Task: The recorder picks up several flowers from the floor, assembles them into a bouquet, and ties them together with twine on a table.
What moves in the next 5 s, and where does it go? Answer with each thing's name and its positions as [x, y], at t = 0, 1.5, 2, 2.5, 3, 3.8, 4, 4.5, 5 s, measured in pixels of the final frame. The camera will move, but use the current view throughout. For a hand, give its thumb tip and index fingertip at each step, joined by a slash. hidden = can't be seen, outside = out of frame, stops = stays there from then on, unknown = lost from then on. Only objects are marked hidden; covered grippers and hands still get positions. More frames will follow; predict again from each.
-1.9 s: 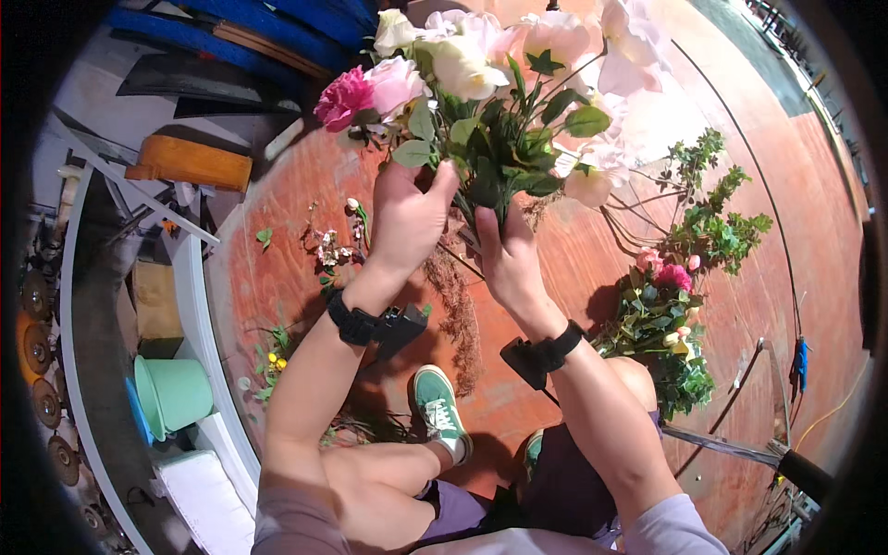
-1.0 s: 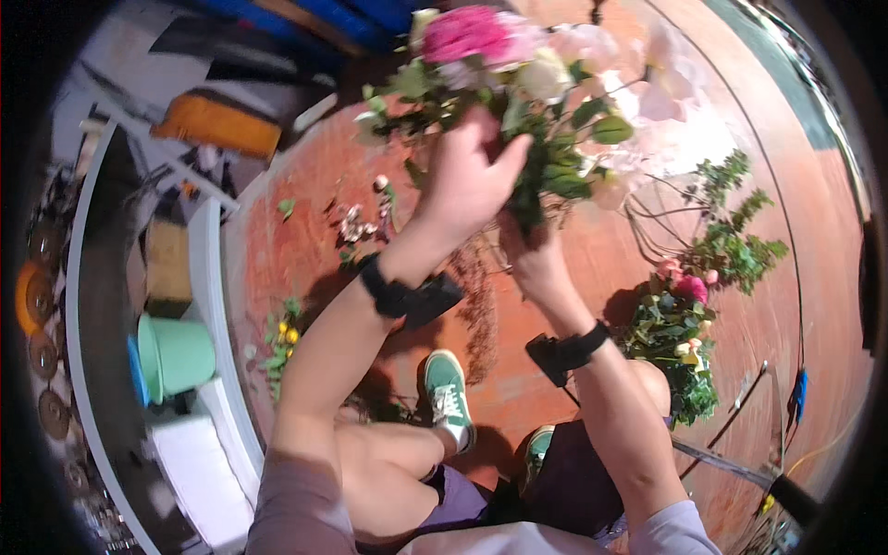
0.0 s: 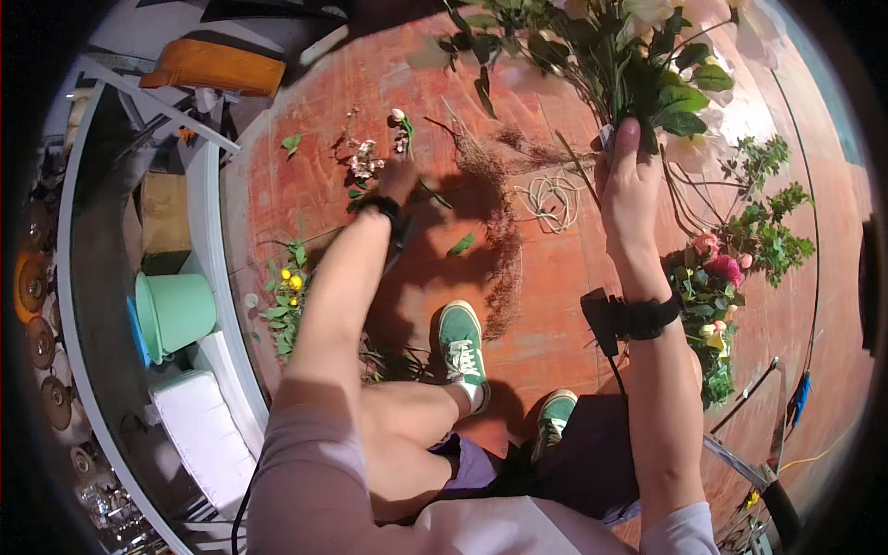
bouquet of pink and white flowers: [624, 62] [639, 65] [619, 73] [591, 66] [737, 119] [763, 152] [759, 153] [703, 77] [764, 57]
pale pink bud on a green stem: [412, 160] [580, 52] [544, 50] hidden hidden hidden hidden hidden hidden
length of twine: [551, 198] [551, 198] [551, 198] [551, 198] [551, 198] [558, 195] [588, 210] [625, 182] [666, 149]
left hand: [408, 156]/[403, 163] [569, 228]/[556, 223] [554, 227]/[544, 206] [564, 220]/[554, 198] [440, 124]/[441, 126] [515, 205]/[515, 204] [529, 181]/[523, 166] [570, 327]/[583, 312] [635, 268]/[634, 255]
right hand: [636, 119]/[612, 169] [622, 116]/[570, 162] [552, 133]/[553, 167] [562, 127]/[559, 159] [680, 114]/[669, 144] [698, 133]/[677, 126] [696, 130]/[681, 133] [632, 121]/[631, 126] [750, 173]/[738, 200]

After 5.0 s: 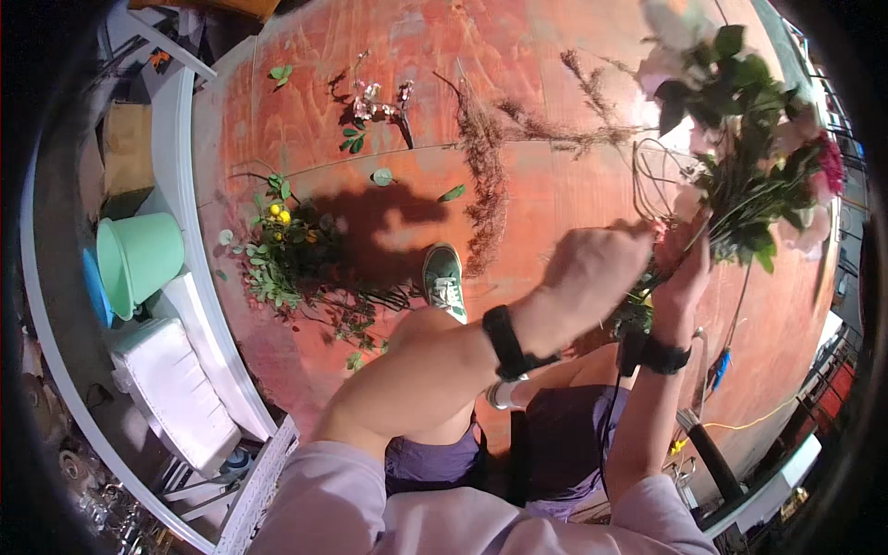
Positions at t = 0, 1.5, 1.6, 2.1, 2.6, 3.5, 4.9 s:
bouquet of pink and white flowers: [742, 160] hidden hidden outside outside outside outside
length of twine: [655, 180] hidden hidden hidden hidden outside outside

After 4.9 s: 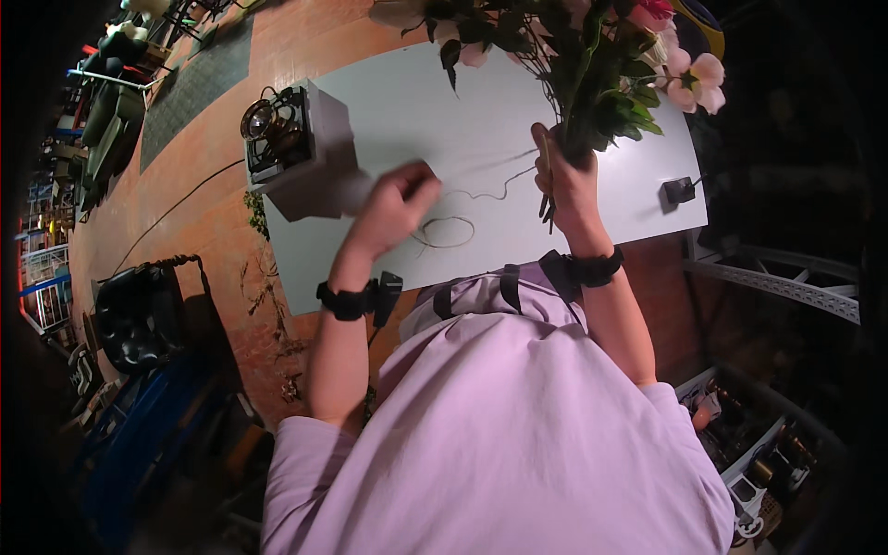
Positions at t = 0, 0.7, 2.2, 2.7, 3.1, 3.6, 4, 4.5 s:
bouquet of pink and white flowers: [590, 62] [550, 60] [497, 78] [507, 70] [507, 70] [506, 61] [497, 56] [526, 54]
length of twine: [458, 215] [477, 207] [402, 226] [402, 226] [395, 230] [404, 228] stops
left hand: [436, 178]/[433, 191] [462, 187]/[460, 187] [498, 179]/[495, 196] [505, 175]/[500, 193] [501, 166]/[485, 193] [488, 154]/[504, 173] [472, 156]/[493, 176] [434, 147]/[438, 174]
right hand: [540, 133]/[551, 151] [531, 180]/[548, 179] [511, 175]/[527, 202] [525, 163]/[544, 205] [520, 168]/[544, 205] [509, 166]/[533, 196] [505, 168]/[527, 197] [501, 161]/[523, 191]

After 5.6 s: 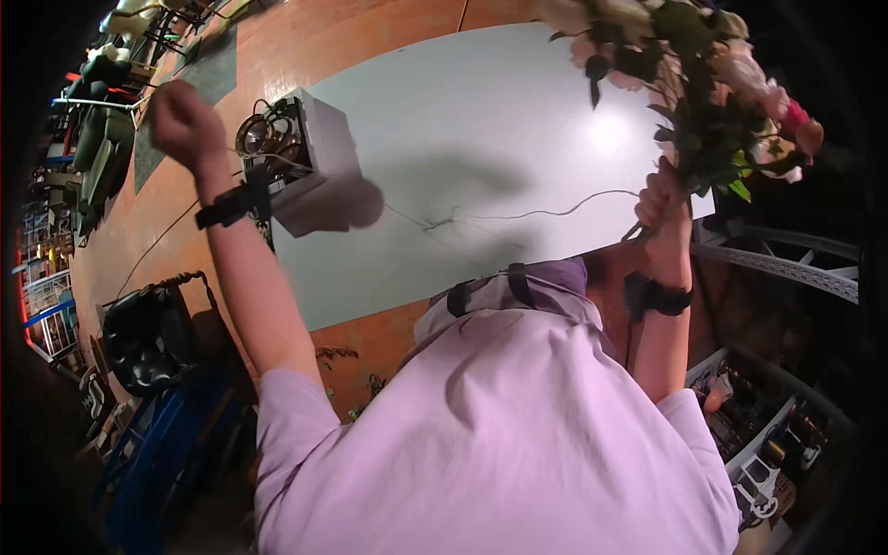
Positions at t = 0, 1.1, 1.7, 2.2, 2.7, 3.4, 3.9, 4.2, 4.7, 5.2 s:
bouquet of pink and white flowers: [701, 104] [759, 166] [776, 171] [798, 208] [804, 230] [761, 115] [670, 78] [647, 89] [621, 81] [622, 99]
length of twine: [444, 222] [447, 201] [428, 189] [444, 196] [596, 264] [624, 236] [454, 202] [521, 226] [486, 238] [461, 253]
left hand: [191, 80]/[201, 86] [72, 124]/[89, 108] unknown
right hand: [662, 164]/[672, 201] [728, 200]/[726, 227] [746, 215]/[738, 214] [763, 238]/[756, 228] [772, 252]/[764, 263] [738, 171]/[732, 190] [631, 143]/[637, 183] [608, 155]/[611, 189] [600, 147]/[575, 155] [588, 156]/[570, 166]

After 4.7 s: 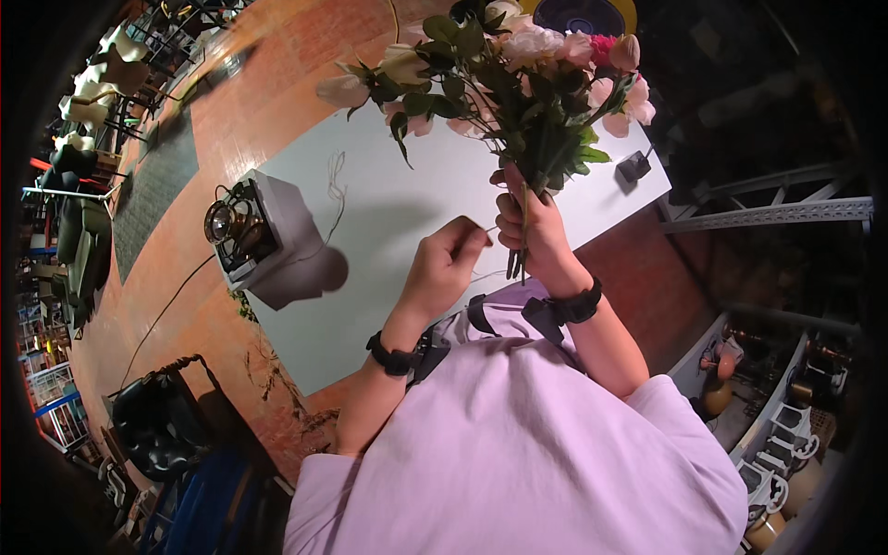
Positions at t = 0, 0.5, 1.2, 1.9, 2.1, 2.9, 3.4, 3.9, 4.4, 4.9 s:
bouquet of pink and white flowers: [520, 97] [529, 114] [505, 126] [494, 142] [489, 141] [515, 159] [505, 151] [504, 145] [522, 141] [581, 133]
length of twine: [430, 284] [412, 303] [388, 306] [388, 305] [389, 304] [330, 229] [329, 232] [320, 223] [328, 224] [331, 228]
left hand: [480, 236]/[485, 241] [414, 218]/[407, 222] [482, 259]/[471, 231] [483, 258]/[465, 237] [475, 267]/[460, 238] [473, 280]/[453, 257] [457, 216]/[466, 239] [475, 233]/[461, 259] [484, 231]/[462, 258] [475, 265]/[479, 265]
right hand: [516, 169]/[496, 184] [510, 180]/[497, 194] [477, 200]/[462, 208] [470, 206]/[448, 219] [469, 218]/[457, 225] [482, 202]/[468, 212] [474, 215]/[444, 210] [463, 217]/[456, 218] [464, 219]/[468, 222] [520, 141]/[513, 165]

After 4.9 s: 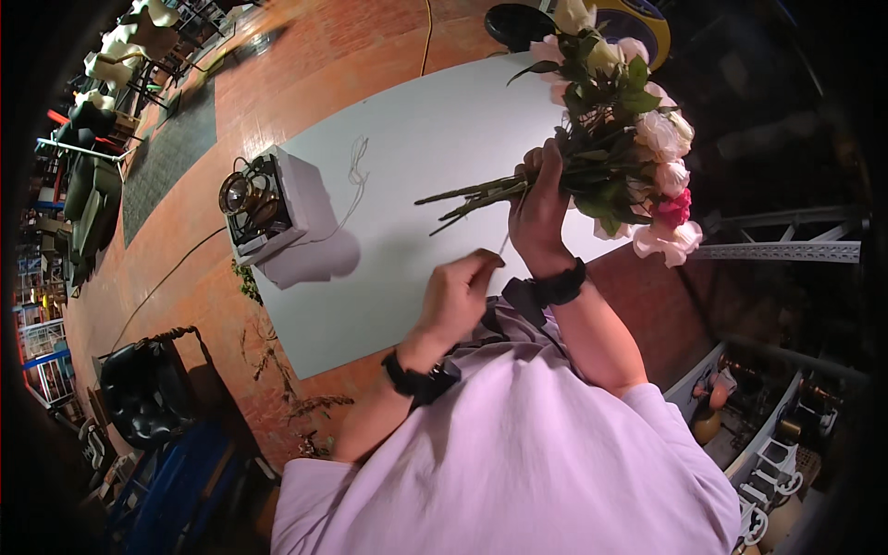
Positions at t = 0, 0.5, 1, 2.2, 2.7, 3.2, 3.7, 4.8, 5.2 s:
bouquet of pink and white flowers: [610, 146] [561, 138] [560, 156] [533, 158] [593, 165] [523, 141] [572, 158] [584, 150] [513, 134]
left hand: [493, 262]/[497, 263] [446, 230]/[446, 234] [477, 232]/[461, 238] [446, 227]/[448, 227] [514, 268]/[510, 263] [457, 244]/[464, 240] [502, 261]/[494, 259] [499, 261]/[504, 244] [453, 231]/[461, 224]
right hand: [551, 146]/[542, 169] [514, 183]/[521, 206] [492, 200]/[498, 213] [494, 204]/[496, 226] [512, 179]/[510, 199] [516, 181]/[504, 217] [497, 186]/[498, 205] [508, 169]/[506, 187] [485, 197]/[491, 217]

